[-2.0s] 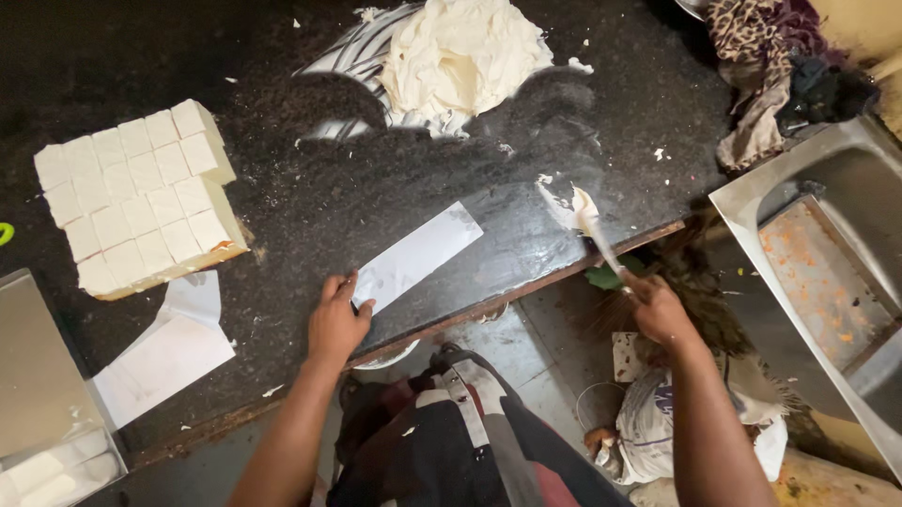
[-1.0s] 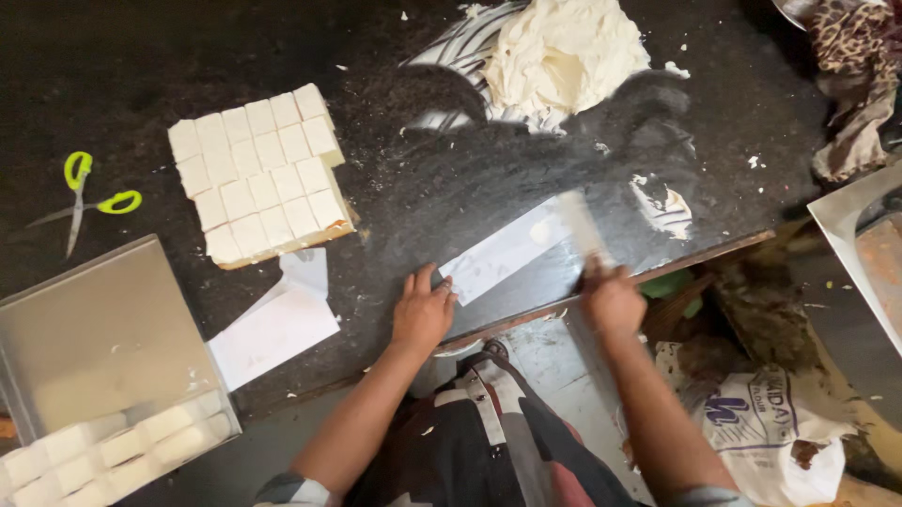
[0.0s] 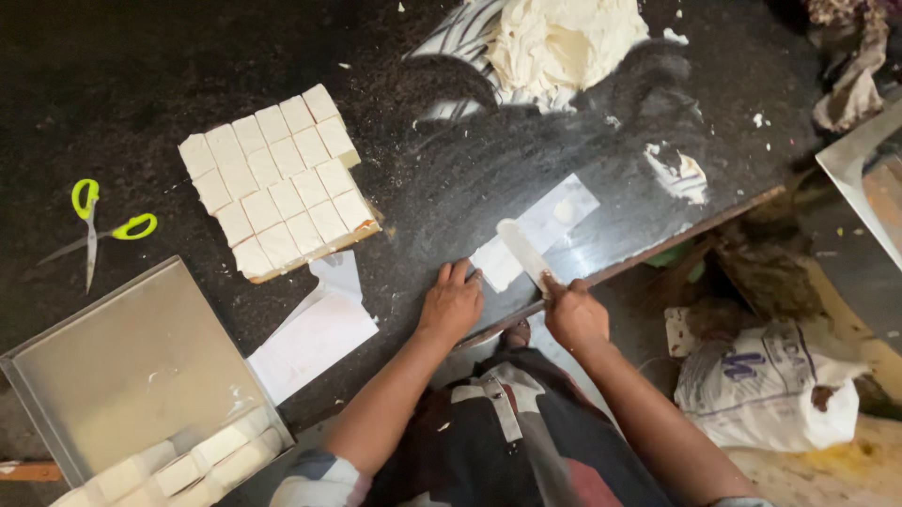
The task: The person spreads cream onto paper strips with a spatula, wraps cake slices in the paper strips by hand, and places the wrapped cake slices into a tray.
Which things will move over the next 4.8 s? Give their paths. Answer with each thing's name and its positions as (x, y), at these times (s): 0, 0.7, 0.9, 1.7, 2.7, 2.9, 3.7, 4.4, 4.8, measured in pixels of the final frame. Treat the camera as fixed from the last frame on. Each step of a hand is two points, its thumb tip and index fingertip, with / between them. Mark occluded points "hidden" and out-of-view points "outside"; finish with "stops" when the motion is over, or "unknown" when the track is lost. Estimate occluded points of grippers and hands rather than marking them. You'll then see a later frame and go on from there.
metal icing spatula with dark handle: (536, 268) (644, 168) (657, 199) stops
white paper strip: (538, 230) (534, 237) (534, 237) (534, 237) (534, 237) (534, 237) (520, 246) (513, 250) (512, 249)
frosted cake slice: (335, 138) (335, 138) (335, 138) (478, 135) (597, 188) (590, 192) (559, 219) (533, 232) (532, 230)
left hand: (478, 292)/(478, 274) (480, 257)/(467, 247) (478, 259)/(464, 248) (467, 267)/(458, 254) (477, 259)/(465, 247) stops
right hand: (549, 298)/(543, 276) (623, 175)/(635, 168) (487, 178)/(488, 126) (481, 147)/(501, 87) (609, 188)/(627, 170) (596, 196)/(610, 184) (554, 237)/(587, 200) (530, 253)/(567, 203) (525, 248)/(559, 196)

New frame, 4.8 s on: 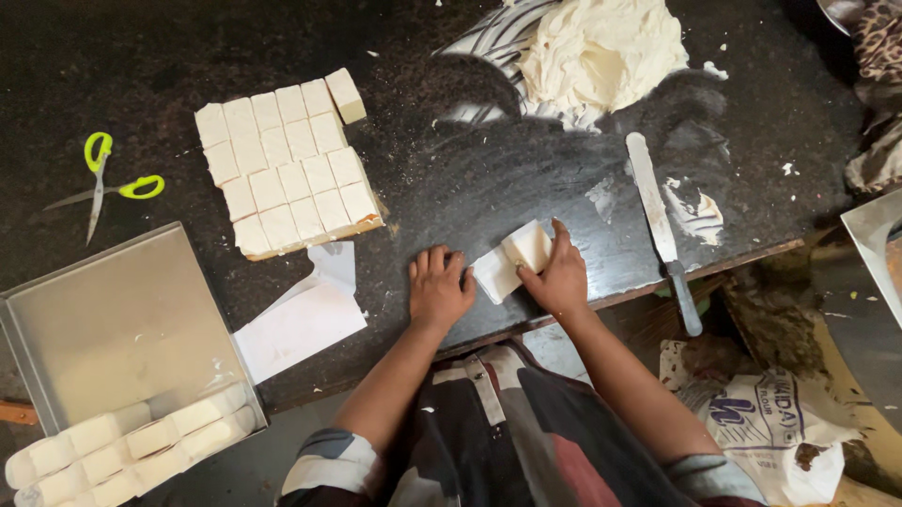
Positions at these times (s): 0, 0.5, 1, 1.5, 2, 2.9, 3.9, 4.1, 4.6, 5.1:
white paper strip: (506, 265) (506, 267) (496, 264) (456, 309) (198, 371) outside outside outside hidden hidden
frosted cake slice: (527, 249) (527, 253) (503, 266) (468, 298) (275, 313) (152, 378) (110, 413) stops
white paper strip: (328, 270) (328, 270) (328, 270) (328, 270) (328, 270) (328, 270) (369, 253) (402, 274) (479, 297) (463, 279)
left hand: (470, 271)/(461, 260) (470, 271)/(460, 260) (466, 271)/(458, 257) (406, 314)/(397, 295) (151, 438)/(106, 427) outside (293, 317)/(262, 281) (324, 310)/(300, 267) (439, 305)/(443, 295) (460, 285)/(466, 271)
right hand: (519, 266)/(559, 218) (527, 268)/(547, 240) (506, 285)/(522, 239) (467, 324)/(478, 265) (276, 359)/(237, 288) (138, 389)/(112, 375) (341, 253)/(343, 249) (362, 279)/(341, 273) (610, 297)/(624, 284) (681, 292)/(687, 252)

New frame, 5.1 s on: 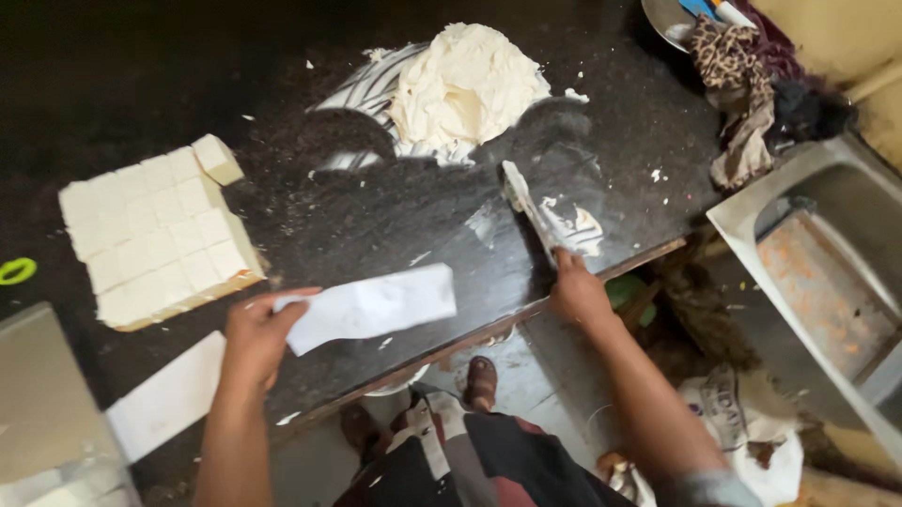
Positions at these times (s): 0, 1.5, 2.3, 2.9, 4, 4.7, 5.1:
metal icing spatula with dark handle: (550, 242) (577, 261) (616, 305) (521, 253) (394, 342) (493, 247) (560, 222)
white paper strip: (369, 307) (369, 254) (430, 262) (431, 261) (443, 256) (431, 264) (433, 264)
left hand: (307, 306)/(315, 292) (313, 268)/(317, 251) (386, 285)/(380, 271) (378, 301)/(374, 286) (360, 324)/(363, 312) (362, 314)/(359, 310) (358, 290)/(340, 283)
right hand: (560, 282)/(556, 243) (574, 316)/(569, 276) (622, 340)/(629, 302) (527, 288)/(520, 261) (421, 375)/(416, 343) (508, 282)/(504, 256) (459, 217)/(456, 177)

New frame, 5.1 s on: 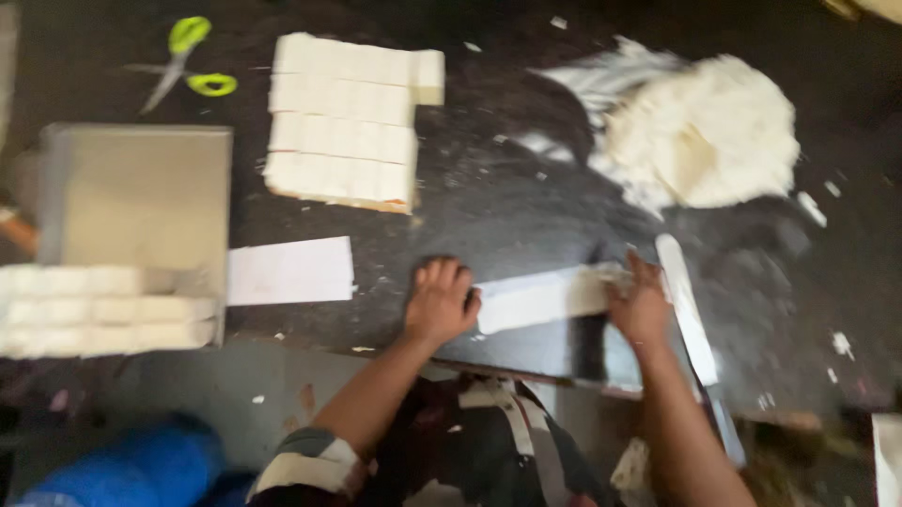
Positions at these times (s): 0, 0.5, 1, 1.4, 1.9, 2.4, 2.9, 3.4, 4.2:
frosted cake slice: (428, 76) (433, 63) (560, 152) (646, 293) (636, 286) (629, 289) (604, 296) (584, 298) (583, 292)
left hand: (474, 291)/(462, 273) (468, 288)/(467, 272) (473, 287)/(466, 271) (477, 295)/(473, 282) (478, 297)/(473, 283) (479, 296)/(473, 282) (479, 297)/(473, 283) (477, 295)/(471, 283) (479, 303)/(490, 279)
right hand: (605, 280)/(630, 243) (424, 87)/(457, 9) (559, 166)/(625, 106) (643, 307)/(715, 275) (630, 296)/(683, 267) (634, 296)/(649, 302) (602, 307)/(651, 299) (571, 310)/(605, 297) (567, 301)/(621, 286)

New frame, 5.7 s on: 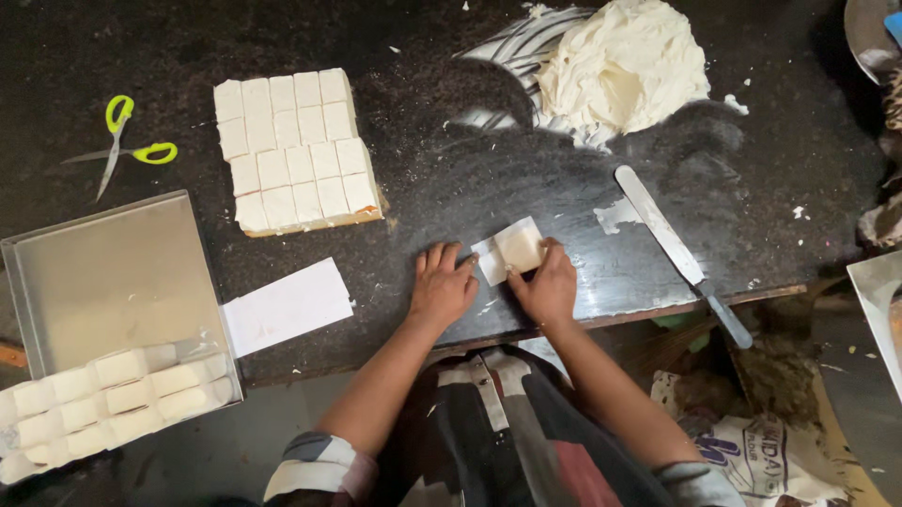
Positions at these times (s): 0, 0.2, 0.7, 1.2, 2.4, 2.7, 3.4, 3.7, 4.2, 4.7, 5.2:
white paper strip: (503, 253) (499, 251) (478, 267) (445, 282) (91, 369) (91, 369) hidden hidden hidden hidden hidden
frosted cake slice: (520, 249) (509, 248) (487, 267) (462, 274) (169, 345) stops
white paper strip: (287, 306) (287, 306) (287, 306) (287, 306) (287, 306) (287, 306) (287, 306) (287, 306) (271, 301) (269, 300) (408, 279)
left hand: (472, 279)/(476, 257) (472, 279)/(477, 256) (433, 293)/(429, 263) (386, 341)/(368, 317) outside outside (118, 359)/(136, 335) (91, 346)/(106, 321) (170, 342)/(166, 298) (233, 311)/(247, 263) (227, 305)/(260, 250)
right hand: (509, 270)/(545, 241) (503, 271)/(526, 242) (486, 295)/(496, 272) (450, 308)/(459, 263) (127, 323)/(128, 285) (123, 353)/(100, 334) (192, 341)/(196, 313) (299, 296)/(312, 261) (305, 277)/(303, 269) (294, 271)/(298, 265) (464, 254)/(473, 248)

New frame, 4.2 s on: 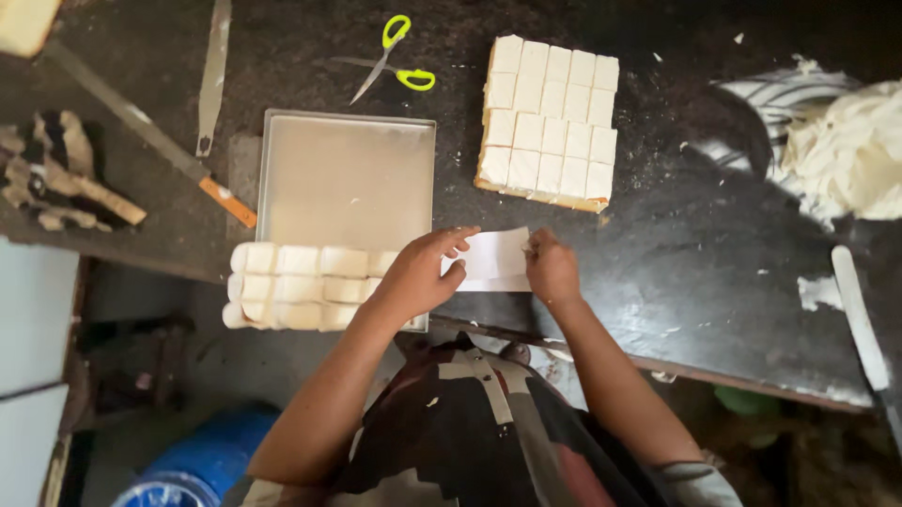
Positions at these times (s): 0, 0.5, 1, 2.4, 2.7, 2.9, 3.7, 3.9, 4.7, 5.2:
metal icing spatula with dark handle: (867, 345) (867, 345) (867, 345) (827, 256) (810, 178) (830, 257) (883, 396) (798, 370) (788, 286) (664, 341)
white paper strip: (490, 255) (497, 254) (607, 280) (698, 268) (689, 266) (692, 257) (692, 254) (706, 272) (712, 271) (721, 269)
left hand: (462, 265)/(476, 225) (462, 252)/(488, 213) (477, 247)/(520, 207) (684, 295)/(677, 268) (674, 288)/(668, 260) (677, 277)/(669, 252) (671, 285)/(669, 259) (667, 291)/(676, 268) (659, 308)/(662, 300) (640, 325)/(650, 308)
right hand: (531, 245)/(534, 237) (534, 236)/(538, 232) (681, 277)/(691, 275) (842, 282)/(871, 248) (838, 188)/(843, 160) (875, 256)/(855, 235) (890, 428)/(901, 415) (844, 409)/(811, 413) (799, 311)/(800, 289) (698, 388)/(694, 353)

